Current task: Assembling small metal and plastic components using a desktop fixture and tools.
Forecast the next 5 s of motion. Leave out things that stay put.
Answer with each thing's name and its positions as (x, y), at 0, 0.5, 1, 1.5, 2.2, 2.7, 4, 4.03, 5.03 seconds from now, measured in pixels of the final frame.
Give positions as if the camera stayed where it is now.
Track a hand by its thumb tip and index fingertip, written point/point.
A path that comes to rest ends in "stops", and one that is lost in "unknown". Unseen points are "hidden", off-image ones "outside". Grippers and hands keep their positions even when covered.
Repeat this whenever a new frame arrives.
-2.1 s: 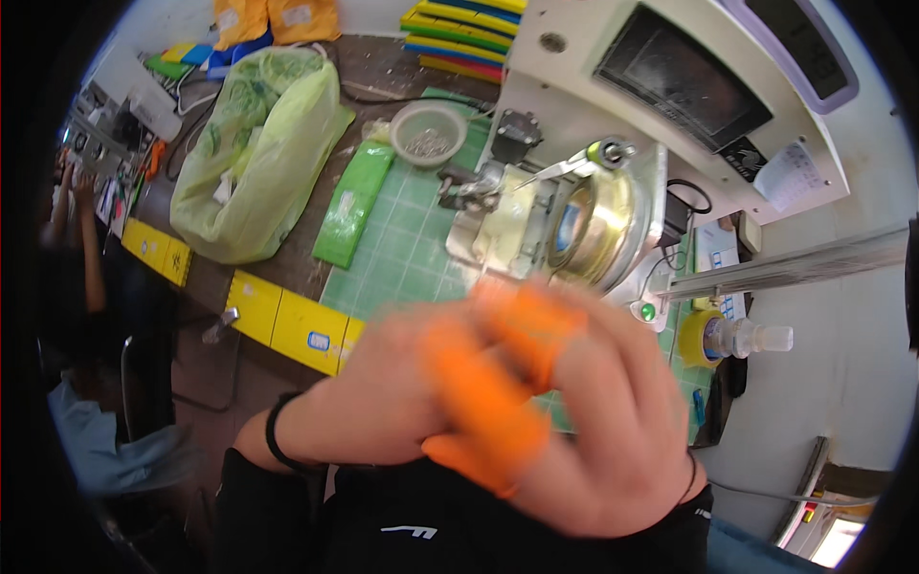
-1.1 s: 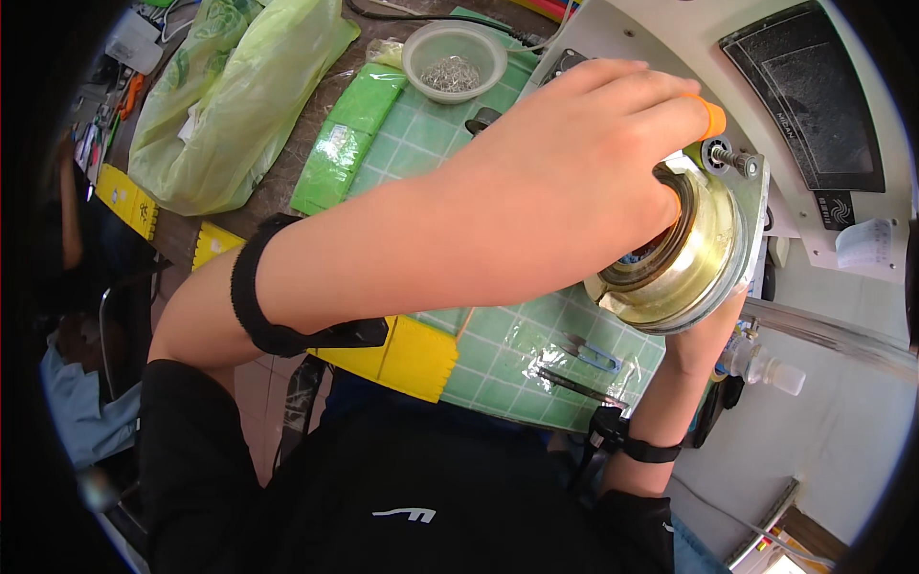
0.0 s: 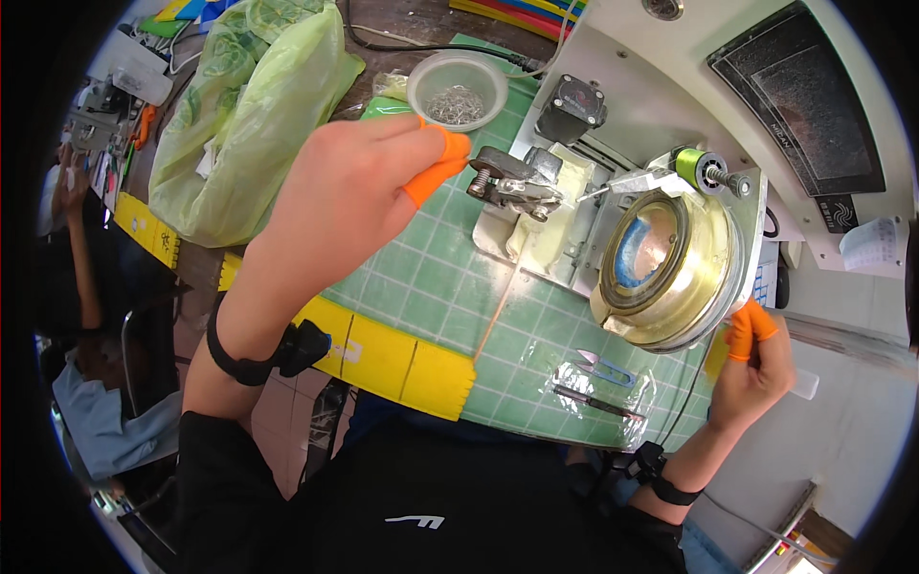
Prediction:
fine wire strand: (472, 155) hidden hidden hidden (377, 182) (566, 175) (536, 190) (536, 189) (557, 204)
left hand: (437, 175)/(446, 157) (402, 159)/(424, 131) (409, 159)/(425, 131) (412, 159)/(428, 132) (344, 195)/(360, 170) (502, 214)/(520, 185) (469, 192)/(485, 169) (472, 188)/(490, 167) (526, 237)/(542, 217)
right hand: (732, 316)/(745, 299) (756, 352)/(767, 339) (754, 355)/(761, 344) (758, 355)/(767, 344) (796, 420)/(804, 398) (441, 360)/(454, 310) (549, 208)/(562, 191) (556, 213)/(562, 195) (575, 227)/(562, 197)

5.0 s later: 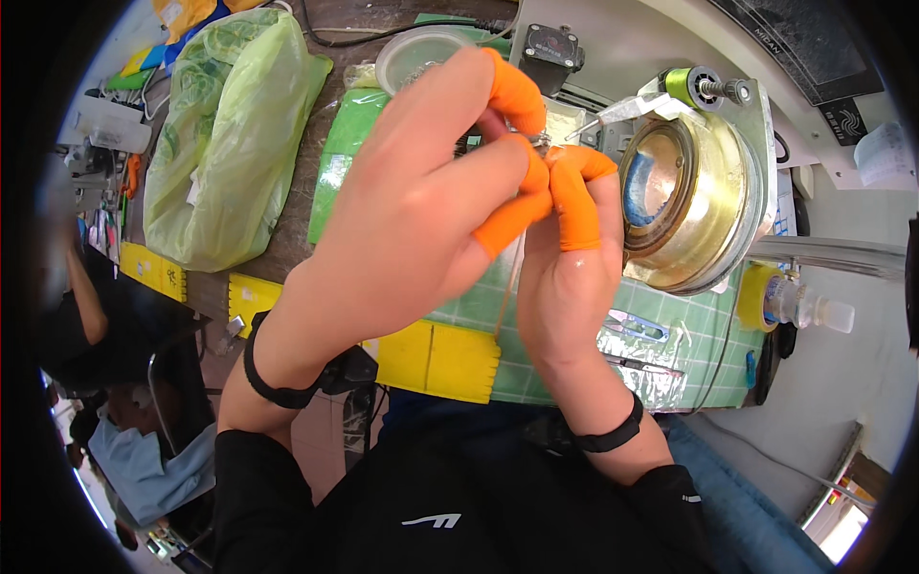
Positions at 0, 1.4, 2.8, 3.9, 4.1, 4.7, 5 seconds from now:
left hand: (522, 193)/(534, 166) (487, 408)/(474, 377) (496, 328)/(505, 313) (493, 366)/(500, 360) (456, 292)/(487, 256) (411, 94)/(431, 88) (425, 106)/(441, 98)
right hand: (575, 175)/(556, 146) (600, 193)/(589, 166) (549, 292)/(554, 236) (725, 335)/(730, 307) (765, 343)/(759, 318) (752, 338)/(733, 331) (756, 339)/(725, 331)

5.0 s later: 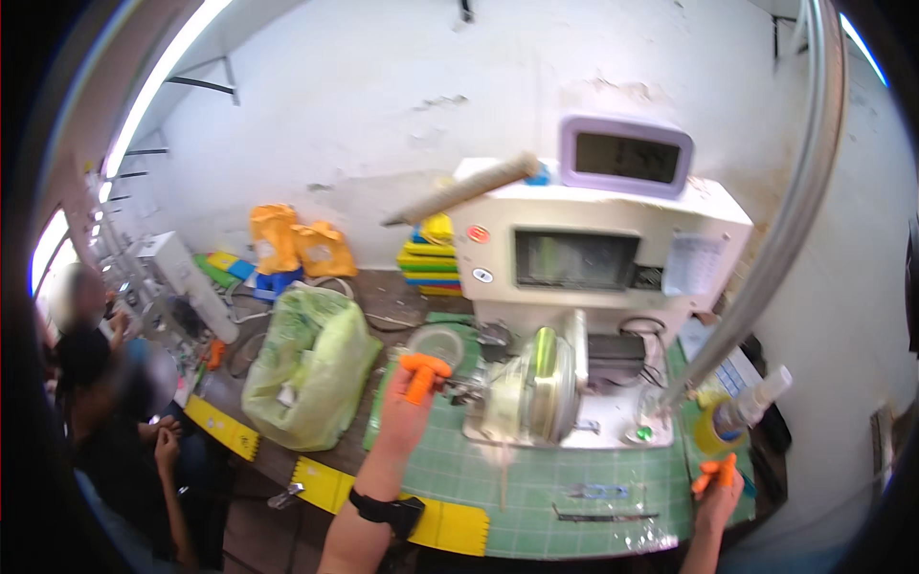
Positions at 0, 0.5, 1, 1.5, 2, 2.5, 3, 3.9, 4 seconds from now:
left hand: (430, 371)/(438, 367) (428, 373)/(438, 367) (449, 360)/(458, 360) (443, 360)/(453, 357) (424, 371)/(434, 365) stops
right hand: (736, 459)/(706, 471) (734, 459)/(707, 466) (747, 444)/(719, 450) (744, 441)/(721, 447) (731, 454)/(703, 463) (729, 454)/(703, 463) unknown

